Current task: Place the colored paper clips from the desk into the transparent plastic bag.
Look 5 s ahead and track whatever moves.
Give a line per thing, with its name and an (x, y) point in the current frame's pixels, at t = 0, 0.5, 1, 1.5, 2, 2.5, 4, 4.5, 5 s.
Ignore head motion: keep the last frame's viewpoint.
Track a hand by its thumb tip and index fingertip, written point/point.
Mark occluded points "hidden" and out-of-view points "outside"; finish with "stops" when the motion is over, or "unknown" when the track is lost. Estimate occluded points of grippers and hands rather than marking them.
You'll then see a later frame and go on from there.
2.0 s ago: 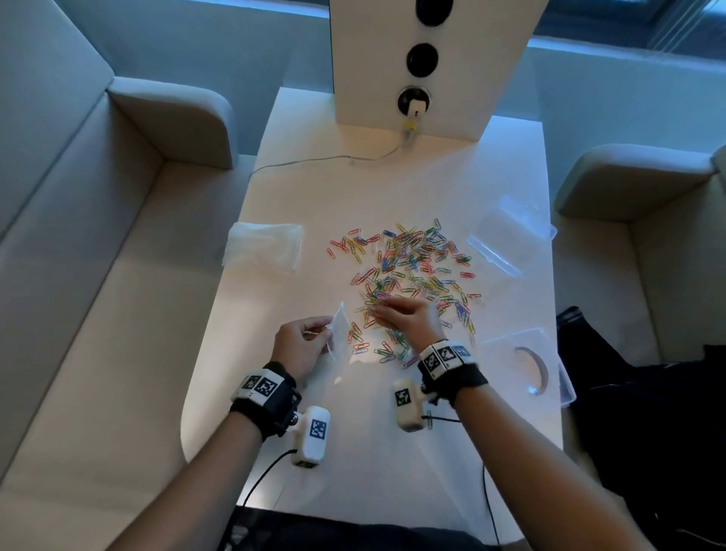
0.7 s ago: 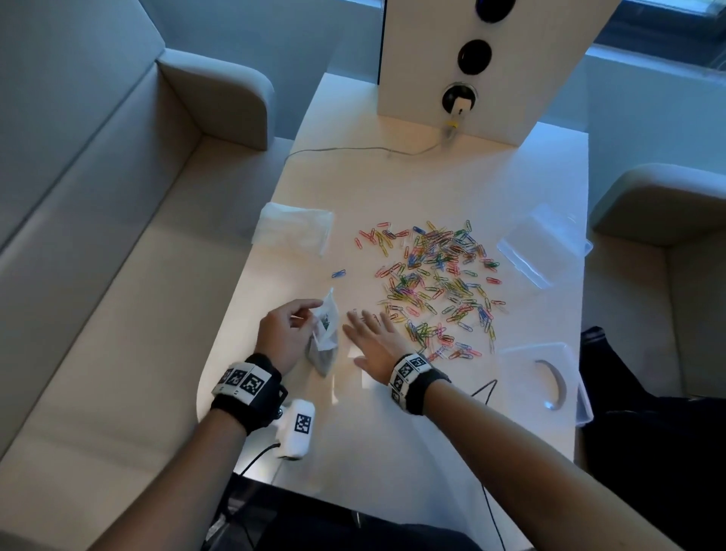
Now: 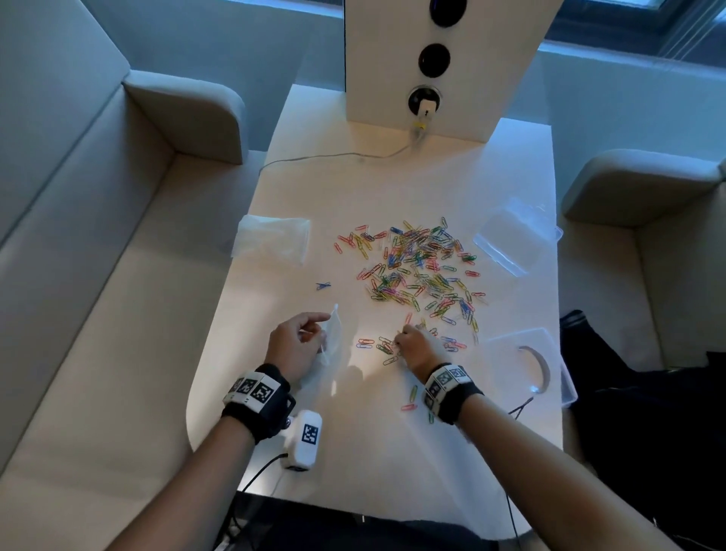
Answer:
small transparent plastic bag: (329, 340) (347, 332) (362, 338) (361, 339) (348, 348) (327, 354) (350, 344) (340, 351) (308, 344)
left hand: (320, 333)/(330, 318) (344, 331)/(347, 311) (359, 339)/(362, 317) (355, 332)/(354, 312) (342, 341)/(341, 322) (320, 345)/(320, 328) (345, 340)/(349, 340) (338, 334)/(343, 329) (298, 325)/(300, 319)
right hand: (402, 343)/(396, 343) (391, 311)/(386, 305) (367, 339)/(359, 344) (497, 418)/(489, 410) (417, 403)/(414, 393) (392, 396)/(399, 396) (372, 324)/(372, 313) (346, 349)/(337, 349) (345, 285)/(330, 284)

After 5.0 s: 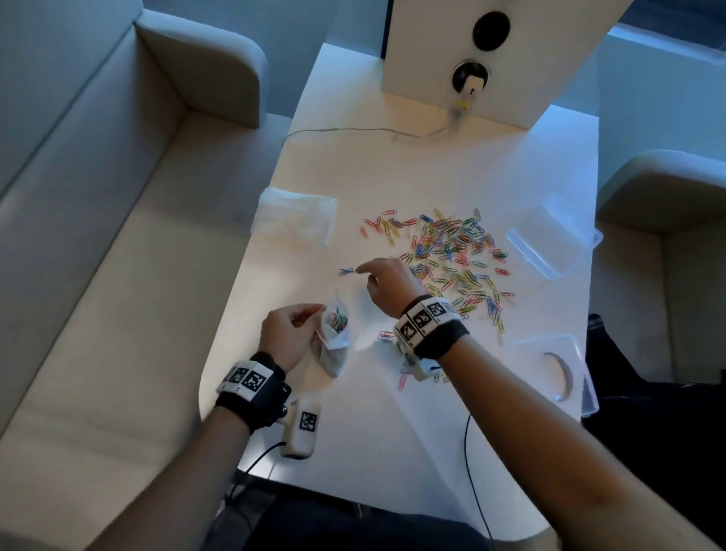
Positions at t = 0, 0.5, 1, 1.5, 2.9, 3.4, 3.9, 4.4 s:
small transparent plastic bag: (334, 336) (323, 319) (354, 322) (391, 320) (360, 329) (372, 325) (391, 323) (388, 325)
left hand: (323, 314)/(326, 309) (321, 304)/(325, 301) (349, 313)/(354, 310) (382, 312)/(387, 310) (352, 315)/(355, 309) (365, 315)/(369, 308) (384, 313)/(390, 310) (382, 314)/(391, 310)
right hand: (375, 276)/(357, 273) (395, 294)/(398, 263) (425, 299)/(422, 300) (423, 290)/(415, 285) (418, 335)/(418, 299) (444, 318)/(438, 316) (430, 298)/(427, 295) (407, 318)/(398, 312)

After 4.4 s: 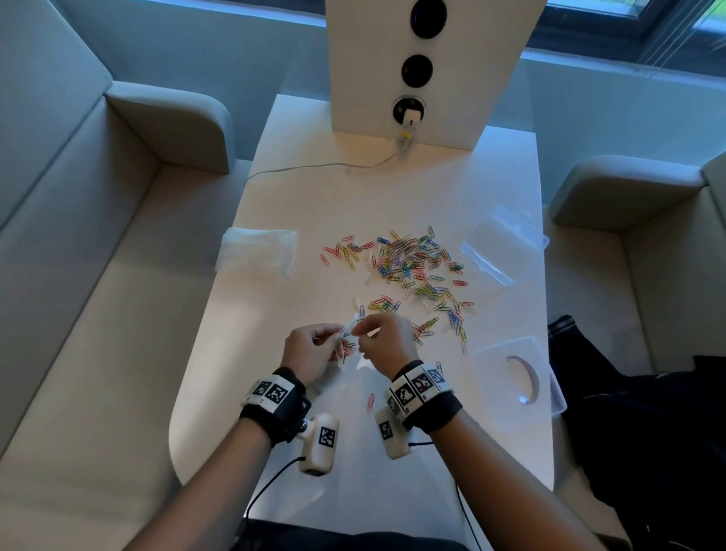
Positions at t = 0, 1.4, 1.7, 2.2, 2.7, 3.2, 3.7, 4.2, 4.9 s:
small transparent plastic bag: (345, 344) (303, 354) (316, 350) (344, 354) (353, 355) (339, 357) (335, 358) (341, 359) (353, 345)
left hand: (338, 335)/(346, 330) (294, 342)/(297, 336) (307, 340)/(312, 335) (337, 343)/(344, 339) (347, 347)/(355, 342) (331, 343)/(338, 337) (326, 347)/(330, 341) (333, 348)/(338, 344) (352, 331)/(358, 326)
right hand: (363, 336)/(354, 331) (362, 342)/(368, 302) (405, 349)/(400, 328) (405, 328)/(405, 321) (353, 360)/(343, 363) (377, 459)/(362, 412) (389, 383)/(385, 326) (416, 385)/(408, 376) (359, 333)/(357, 326)

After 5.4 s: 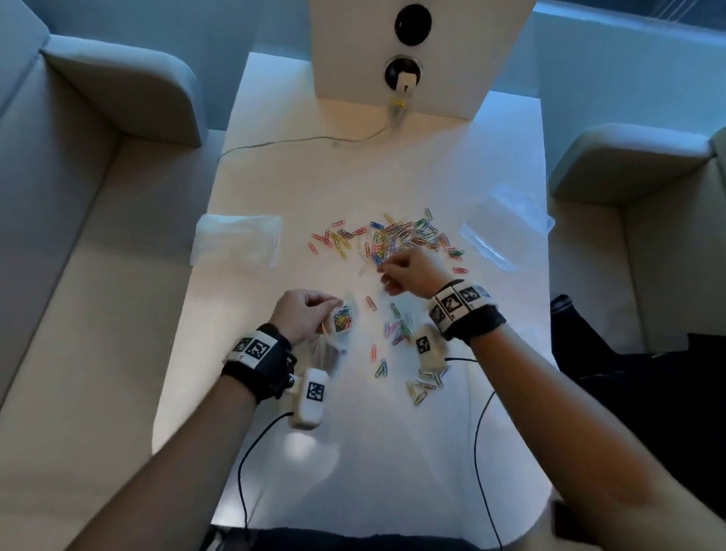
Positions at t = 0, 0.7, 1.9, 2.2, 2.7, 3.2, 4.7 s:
small transparent plastic bag: (339, 323) (327, 300) (348, 332) (347, 340) (346, 325) (349, 328) (347, 341)
pile of colored paper clips: (400, 241) (388, 250) (391, 263) stops
left hand: (339, 301)/(339, 304) (323, 285)/(326, 288) (341, 320)/(342, 323) (341, 327)/(345, 329) (334, 311)/(336, 314) (339, 313)/(341, 317) (336, 328)/(338, 332)
right hand: (384, 268)/(382, 273) (387, 256)/(394, 232) (354, 325)/(351, 324) (350, 335)/(348, 346) (425, 273)/(421, 255) (399, 286)/(421, 257) (391, 319)/(384, 313)

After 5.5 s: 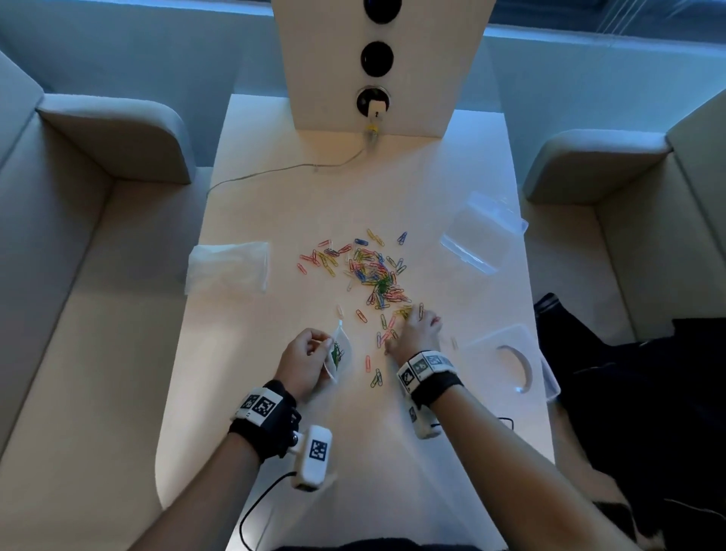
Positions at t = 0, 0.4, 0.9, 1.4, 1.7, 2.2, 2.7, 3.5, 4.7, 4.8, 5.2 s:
small transparent plastic bag: (337, 353) (337, 359) (337, 364) (340, 364) (340, 366) (336, 364) (331, 362) (334, 358) (292, 317) (293, 316) (309, 320)
pile of colored paper clips: (374, 274) (374, 274) (374, 274) (374, 274) (374, 274) (374, 274) (374, 274) (374, 274) (373, 277) (368, 277) (363, 287)
left hand: (329, 341)/(329, 344) (328, 346)/(330, 348) (326, 349)/(328, 354) (331, 355)/(333, 359) (324, 355)/(327, 359) (325, 353)/(326, 356) (316, 352)/(318, 355) (322, 346)/(323, 348) (280, 303)/(282, 305) (281, 300)/(283, 303) (297, 306)/(299, 310)
right hand: (390, 338)/(418, 309) (394, 340)/(386, 336) (368, 345)/(360, 337) (351, 367)/(338, 372) (396, 364)/(404, 340) (389, 374)/(421, 333) (367, 348)/(374, 324) (393, 326)/(392, 320) (374, 249)/(384, 233) (359, 261)/(365, 243) (370, 276)/(370, 279)

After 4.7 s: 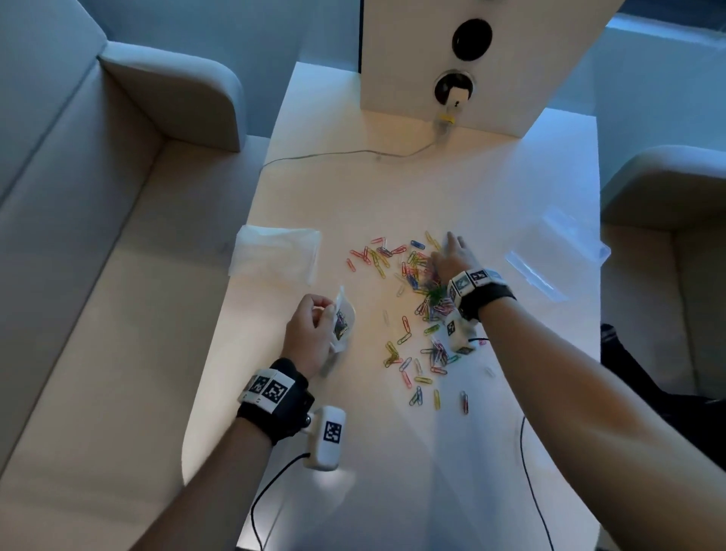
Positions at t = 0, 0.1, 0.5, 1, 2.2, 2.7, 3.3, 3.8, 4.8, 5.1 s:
small transparent plastic bag: (340, 323) (341, 321) (358, 329) (373, 343) (375, 347) (379, 358) (393, 369) (403, 362) (336, 351) (347, 357)
pile of colored paper clips: (423, 284) (418, 284) (411, 294) (410, 306) (410, 306) (410, 306) (410, 306) (410, 306) (404, 317) (418, 330)
left hand: (330, 305)/(331, 308) (331, 303)/(333, 306) (347, 312)/(348, 316) (364, 327)/(364, 332) (366, 327)/(367, 331) (369, 342)/(379, 335) (387, 350)/(392, 356) (392, 352)/(397, 358) (317, 336)/(324, 337) (329, 342)/(335, 345)
right hand: (430, 256)/(442, 238) (412, 266)/(420, 247) (423, 284)/(421, 288) (424, 311)/(416, 306) (428, 326)/(419, 291) (442, 322)/(443, 312) (403, 362)/(400, 349) (411, 374)/(400, 367) (389, 337)/(394, 300) (422, 354)/(417, 325)

